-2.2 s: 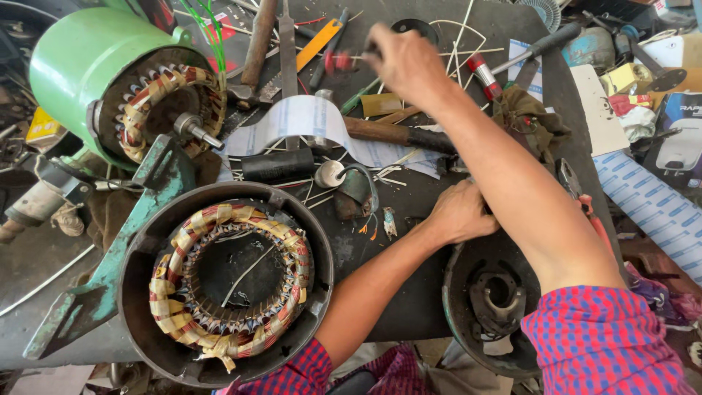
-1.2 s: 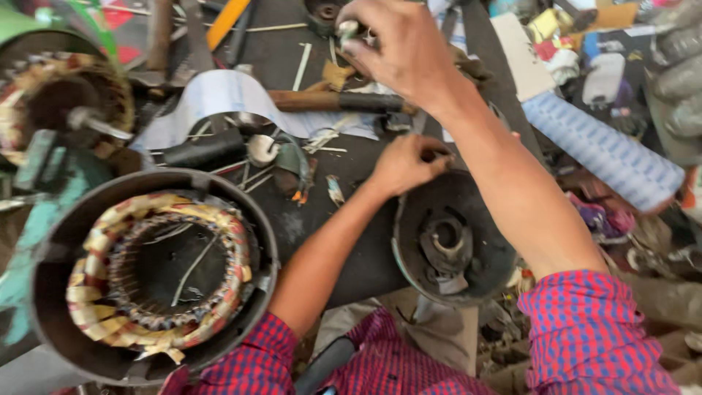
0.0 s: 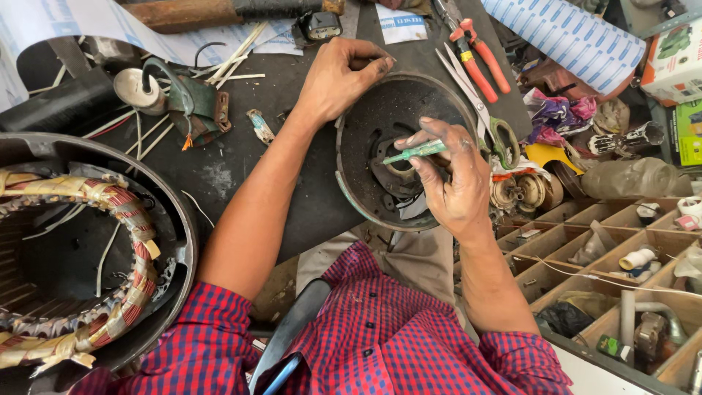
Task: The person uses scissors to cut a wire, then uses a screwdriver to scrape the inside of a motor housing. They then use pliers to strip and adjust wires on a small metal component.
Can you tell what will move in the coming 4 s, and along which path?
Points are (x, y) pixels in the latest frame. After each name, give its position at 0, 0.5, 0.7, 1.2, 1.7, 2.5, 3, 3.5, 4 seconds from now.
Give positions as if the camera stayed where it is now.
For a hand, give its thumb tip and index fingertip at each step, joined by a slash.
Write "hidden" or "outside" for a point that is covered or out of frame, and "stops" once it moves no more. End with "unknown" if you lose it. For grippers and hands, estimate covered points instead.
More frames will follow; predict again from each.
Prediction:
green-handled screwdriver: (419, 151) (401, 161) (392, 161) (388, 153) (399, 152) (458, 134) (466, 134) (462, 133) (450, 130)
right hand: (414, 155)/(428, 120) (418, 155)/(407, 149) (416, 149)/(397, 150) (391, 140)/(381, 131) (397, 159)/(388, 129) (441, 136)/(459, 107) (456, 133)/(480, 101) (452, 134)/(474, 99) (429, 136)/(450, 94)

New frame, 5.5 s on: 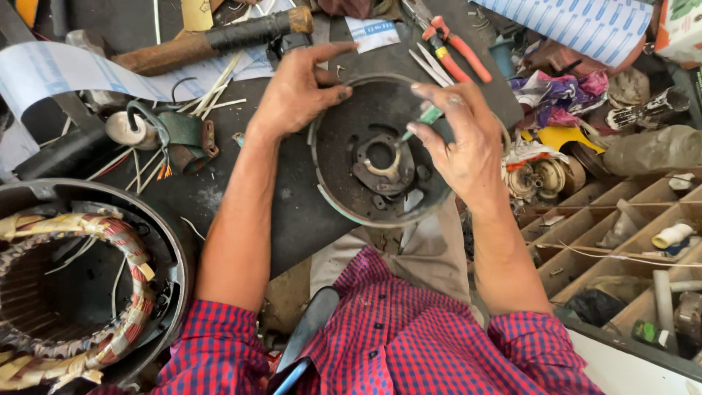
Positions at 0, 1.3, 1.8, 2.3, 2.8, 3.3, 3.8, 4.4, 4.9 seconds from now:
green-handled screwdriver: (423, 120) (394, 89) (386, 75) (381, 78) (382, 77) (349, 117) (345, 114) (342, 114) (337, 120)
round metal motor end cover: (382, 150) (357, 127) (353, 121) stops
left hand: (344, 95)/(352, 48) (317, 69)/(320, 35) (314, 60)/(303, 18) (311, 59)/(303, 25) (311, 59)/(302, 27) stops
right hand: (412, 127)/(421, 90) (378, 97)/(382, 53) (375, 85)/(378, 38) (373, 88)/(370, 38) (378, 85)/(379, 33) (345, 126)/(340, 87) (337, 125)/(336, 85) (328, 129)/(334, 94) (326, 135)/(329, 117)

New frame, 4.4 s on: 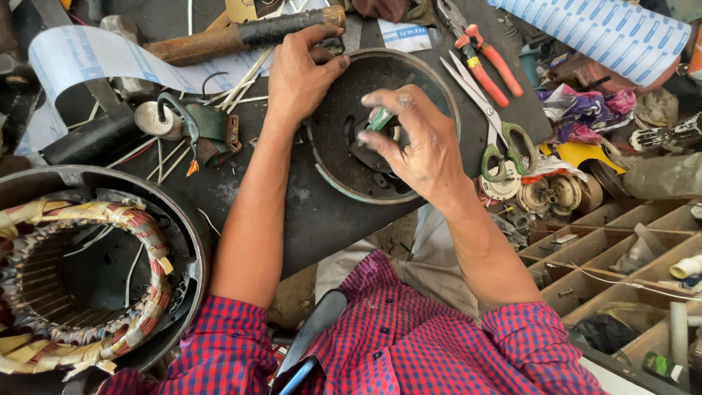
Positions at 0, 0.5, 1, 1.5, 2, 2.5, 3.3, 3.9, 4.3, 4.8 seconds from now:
green-handled screwdriver: (377, 121) (371, 126) (368, 123) (365, 125) (360, 122) (359, 117) (365, 104) (346, 135) (348, 135) (458, 70)
left hand: (345, 61)/(337, 30) (344, 61)/(335, 31) (343, 60)/(334, 29) (343, 59)/(333, 29) (342, 59)/(333, 29) (335, 56)/(322, 19) (331, 53)/(319, 24) stops
right hand: (361, 135)/(372, 100) (358, 140)/(364, 123) (353, 138)/(354, 101) (355, 143)/(345, 107) (353, 140)/(338, 96) (358, 129)/(339, 94) (358, 122)/(336, 88) (352, 147)/(335, 131) (351, 145)/(336, 131) (429, 83)/(432, 61)

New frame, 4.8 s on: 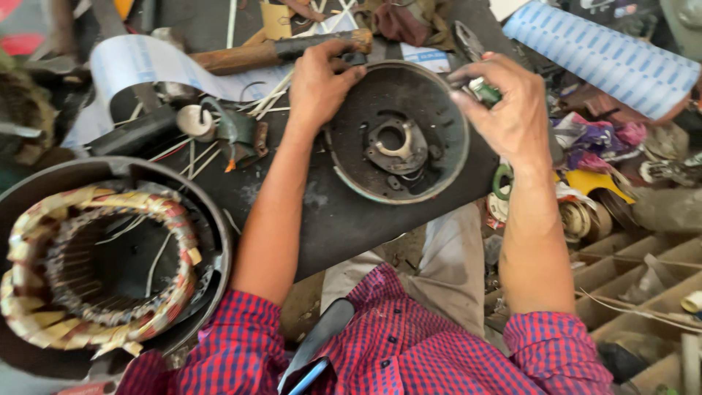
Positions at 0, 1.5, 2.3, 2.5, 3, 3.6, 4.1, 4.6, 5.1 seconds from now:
green-handled screwdriver: (483, 91) (418, 123) (478, 118) stops
forked switch plate with wires: (397, 154) (397, 154) (397, 154) (397, 154) (397, 153) (419, 124) (459, 99) (485, 97) (519, 134)
right hand: (454, 102)/(459, 82) (425, 126)/(422, 115) (483, 126)/(484, 106) (476, 124)/(483, 96) (413, 181)/(399, 130) (436, 161)/(433, 114) (477, 127)/(464, 75) (526, 116)/(495, 64) (532, 154)/(532, 120)

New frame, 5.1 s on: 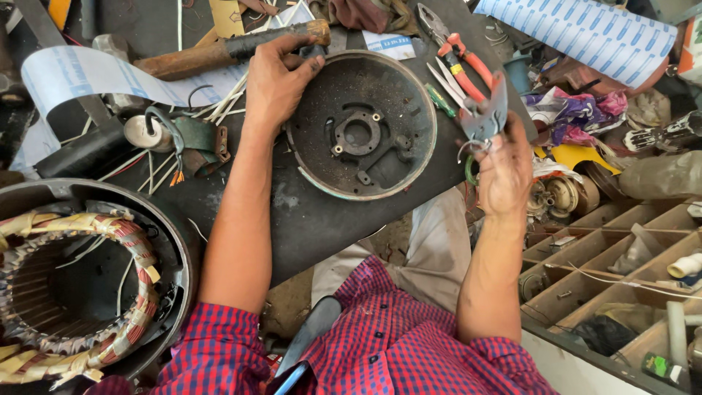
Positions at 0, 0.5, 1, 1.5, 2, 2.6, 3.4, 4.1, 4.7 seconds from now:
forked switch plate with wires: (486, 115) (478, 125) (480, 145) (479, 183) (436, 240) (416, 298) (420, 354) (401, 342) (398, 350)
left hand: (319, 61)/(310, 37) (317, 57)/(308, 37) (316, 54)/(308, 33) (308, 44)/(304, 20) (464, 292)/(464, 230) (414, 326)/(415, 282) (413, 381)/(443, 359) (392, 368)/(412, 329) (401, 375)/(415, 333)
right hand: (499, 135)/(498, 99) (512, 144)/(481, 119) (531, 157)/(495, 133) (514, 200)/(503, 176) (458, 251)/(469, 240) (451, 333)/(452, 324) (462, 384)/(465, 377) outside outside

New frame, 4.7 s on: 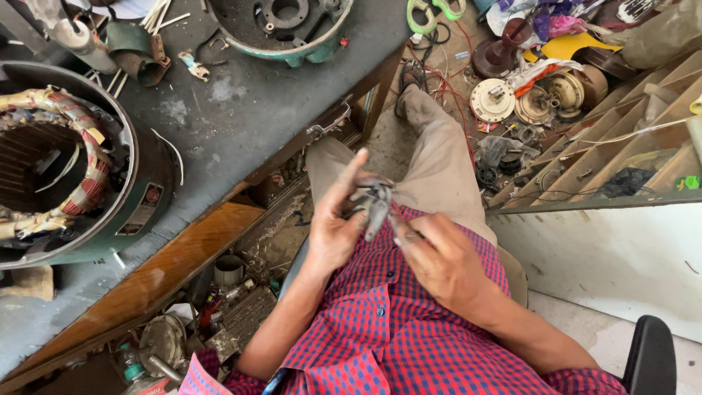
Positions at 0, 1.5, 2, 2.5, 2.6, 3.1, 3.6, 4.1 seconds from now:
forked switch plate with wires: (375, 204) (374, 203) (387, 214) (392, 216) (392, 217) (385, 218) (385, 211) (383, 203)
left hand: (375, 211)/(366, 152) (384, 227)/(361, 147) (392, 226)/(372, 150) (387, 226)/(377, 149) (387, 227)/(378, 150) (378, 231)/(373, 151) (381, 226)/(379, 161) (392, 216)/(370, 151)
right hand: (402, 242)/(397, 224) (410, 219)/(409, 201) (404, 210)/(408, 200) (404, 214)/(410, 208) (403, 217)/(409, 211) (400, 221)/(401, 202) (406, 222)/(401, 197) (414, 200)/(408, 187)

